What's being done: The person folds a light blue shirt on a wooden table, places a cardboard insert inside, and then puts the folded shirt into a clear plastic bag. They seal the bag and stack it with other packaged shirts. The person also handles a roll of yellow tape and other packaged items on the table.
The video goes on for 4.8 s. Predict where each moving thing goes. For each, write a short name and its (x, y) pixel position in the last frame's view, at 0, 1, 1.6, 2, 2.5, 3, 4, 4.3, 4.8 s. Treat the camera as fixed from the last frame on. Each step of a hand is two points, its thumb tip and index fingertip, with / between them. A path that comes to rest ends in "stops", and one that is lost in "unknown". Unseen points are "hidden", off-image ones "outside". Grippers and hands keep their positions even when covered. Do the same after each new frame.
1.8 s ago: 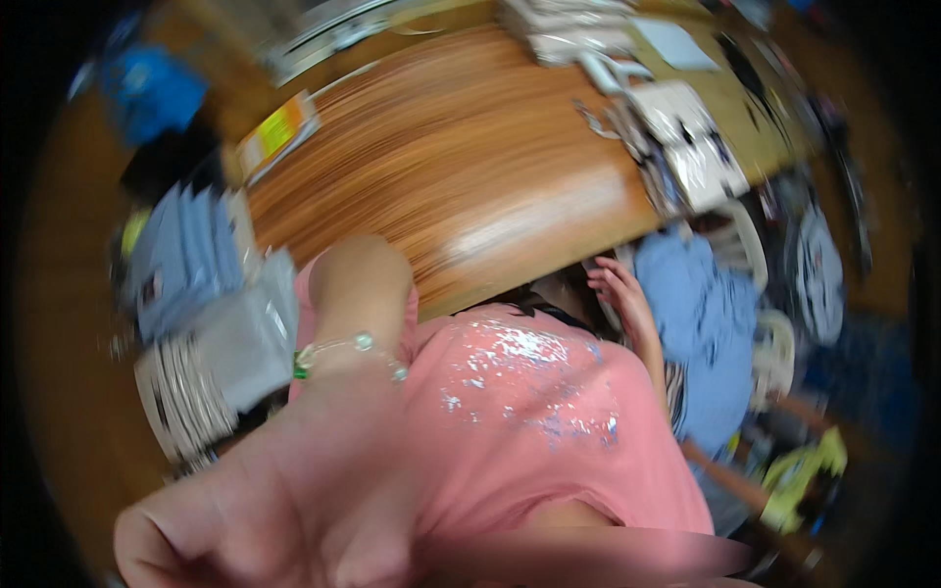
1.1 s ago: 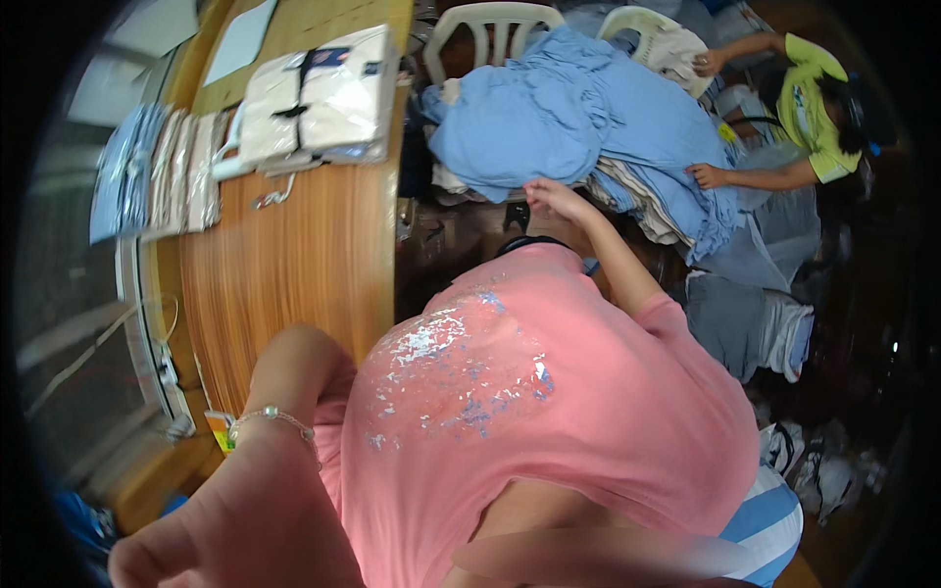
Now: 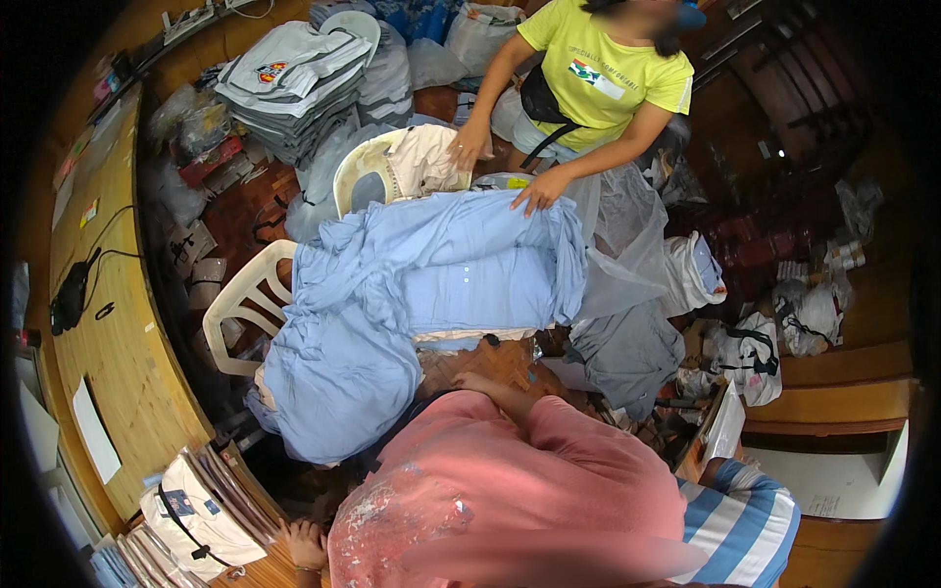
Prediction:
light blue shirt: (341, 379) (341, 379) (334, 380) (334, 387) (334, 380) (333, 377) (351, 363) (348, 372) (310, 409)
left hand: (320, 533)/(316, 529) (316, 527)/(312, 521) (321, 533)/(317, 523) (316, 533)/(312, 523) (319, 533)/(315, 529) (320, 530)/(316, 525) (311, 514)/(306, 507) (311, 521)/(306, 515) (314, 480)/(278, 478)
right hand: (451, 388)/(449, 382) (448, 339)/(450, 345) (364, 291)/(369, 277) (373, 346)/(368, 336) (369, 345)/(368, 345) (318, 354)/(318, 329) (425, 324)/(413, 327) (400, 345)/(397, 347) (282, 359)/(269, 359)

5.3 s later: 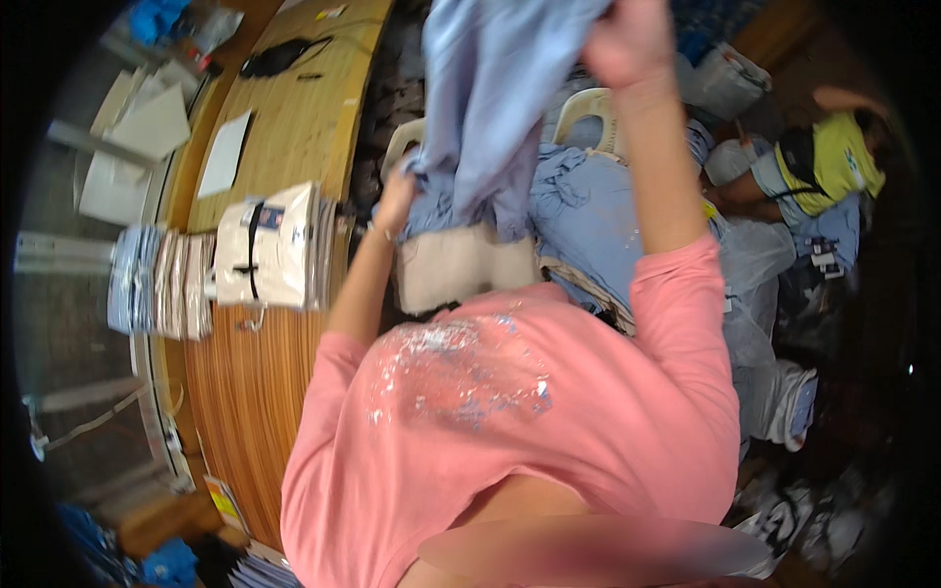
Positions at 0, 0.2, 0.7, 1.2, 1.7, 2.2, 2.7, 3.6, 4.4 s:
light blue shirt: (493, 96) (474, 93) (499, 230) (497, 236) (508, 236) (517, 206) (491, 164) (499, 218) (486, 218)
left hand: (406, 168)/(415, 164) (250, 144)/(259, 124) (427, 327)/(417, 321) (477, 247)/(480, 231) (508, 222)/(514, 215) (524, 208)/(526, 201) (441, 80)/(437, 79) (460, 248)/(460, 240) (466, 251)/(466, 241)
right hand: outside (706, 47)/(674, 15) (537, 268)/(505, 239) (628, 348)/(600, 350) (527, 234)/(538, 241) (523, 217)/(519, 213) (535, 139)/(540, 133) (498, 245)/(499, 244) (511, 243)/(513, 237)

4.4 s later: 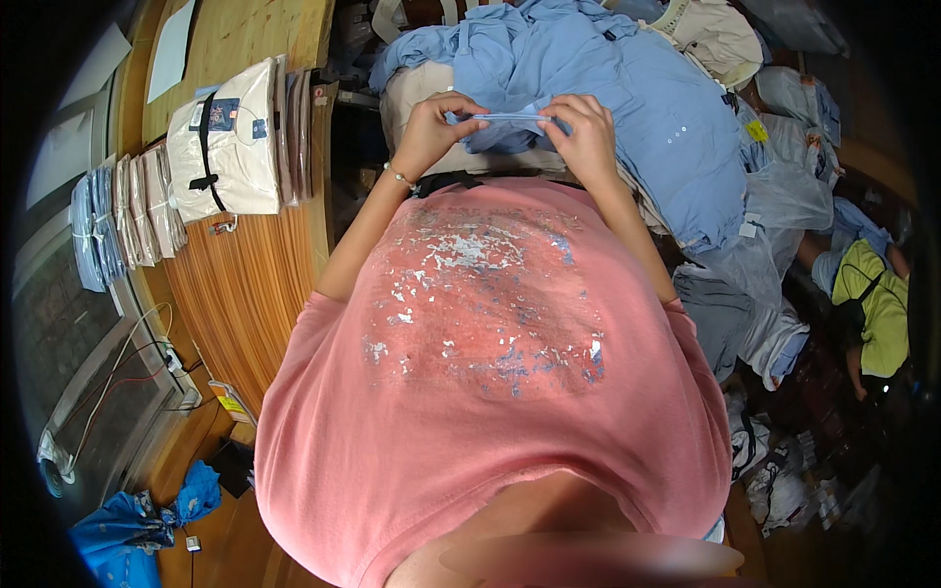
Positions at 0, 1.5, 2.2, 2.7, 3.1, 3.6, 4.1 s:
light blue shirt: (515, 88) (520, 92) (515, 104) (524, 90) (505, 112) (464, 131) (468, 122)
left hand: (484, 126)/(485, 114) (491, 150)/(496, 139) (464, 131)/(470, 138) (376, 121)/(383, 124) (427, 122)/(434, 135) (369, 182)/(379, 181) (338, 212)/(343, 200)
right hand: (544, 123)/(547, 115) (541, 156)/(527, 131) (597, 166)/(598, 161) (676, 152)/(674, 136) (622, 184)/(610, 172) (566, 125)/(564, 125) (576, 49)/(575, 46)

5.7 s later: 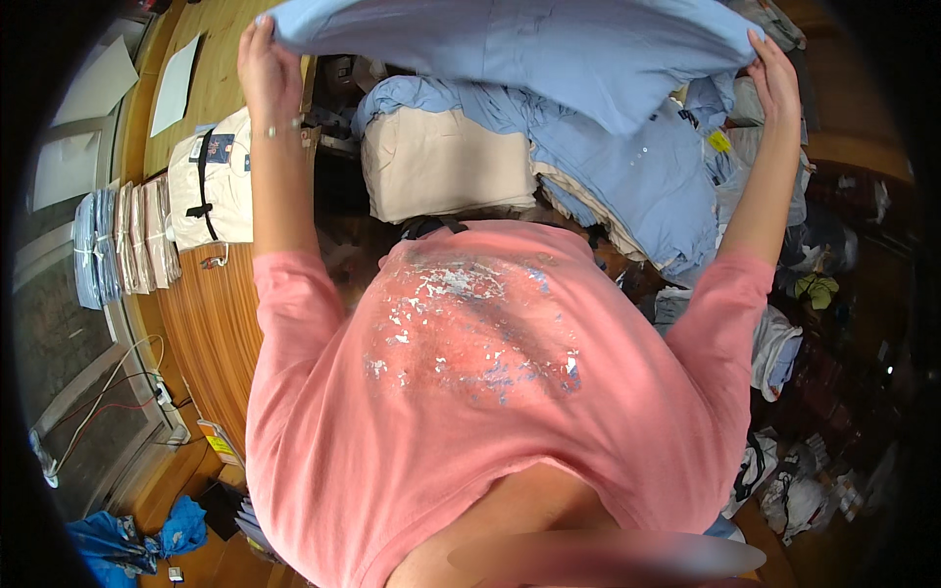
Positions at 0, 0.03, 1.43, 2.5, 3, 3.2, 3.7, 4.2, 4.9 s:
light blue shirt: (529, 41) (534, 37) (480, 159) (472, 161) outside outside (516, 14) hidden (421, 203)
left hand: (264, 20)/(268, 18) (267, 41)/(270, 40) (476, 155)/(469, 154) (390, 158)/(380, 156) unknown
right hand: (752, 32)/(742, 25) (745, 40)/(737, 32) (489, 159)/(493, 152) (562, 144)/(566, 136) outside unknown

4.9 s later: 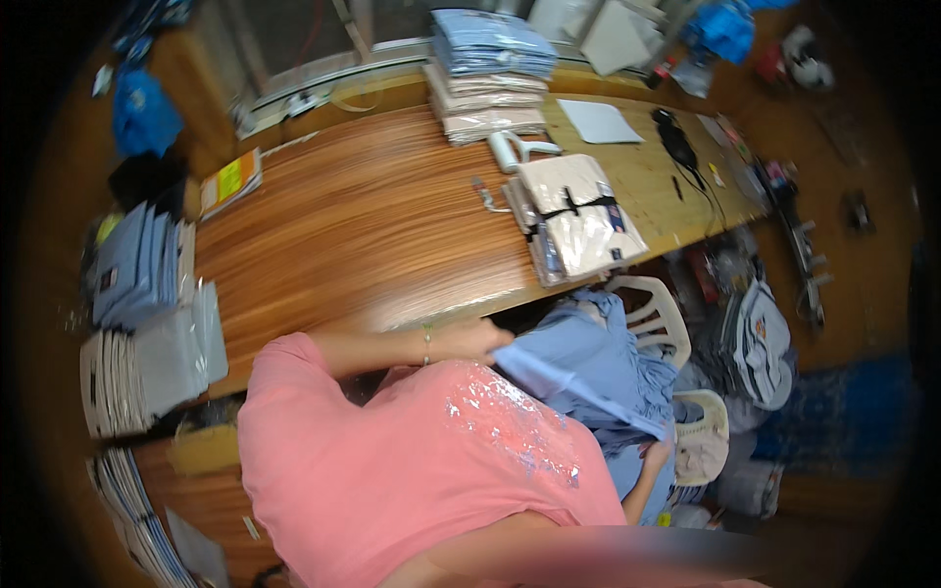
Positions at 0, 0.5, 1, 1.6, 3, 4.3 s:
light blue shirt: (581, 375) (544, 189) (358, 205) (313, 218) (333, 262) (312, 256)
left hand: (494, 357)/(497, 353) (415, 16)/(445, 4) (198, 155)/(173, 145) (298, 300)/(278, 281) (238, 247)/(232, 247) (267, 292)/(250, 276)
right hand: (659, 430)/(659, 424) (774, 216)/(757, 167) (312, 361)/(283, 301) (400, 201)/(399, 180) (433, 188)/(441, 166) (459, 218)/(465, 191)

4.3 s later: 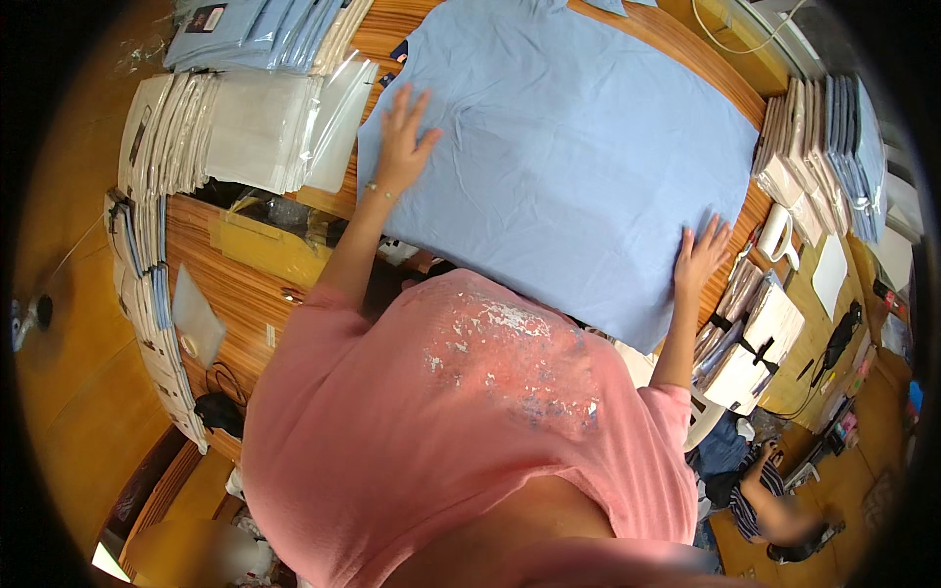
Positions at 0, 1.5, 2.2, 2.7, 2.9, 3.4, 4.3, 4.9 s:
cardboard insert sheet: hidden hidden hidden hidden (495, 99) (493, 119) (474, 116) (470, 116)
left hand: (441, 129)/(430, 94) (278, 178)/(276, 168) (253, 169)/(250, 169) (311, 183)/(307, 189) (365, 127)/(355, 115) (367, 93)/(341, 65) (424, 168)/(419, 139) (439, 272)/(439, 286)
right hand: (690, 231)/(717, 217) (615, 183)/(626, 160) (566, 183)/(570, 157) (383, 161)/(394, 88) (564, 154)/(570, 140) (540, 149)/(547, 132) (525, 148)/(543, 119) (582, 325)/(583, 329)

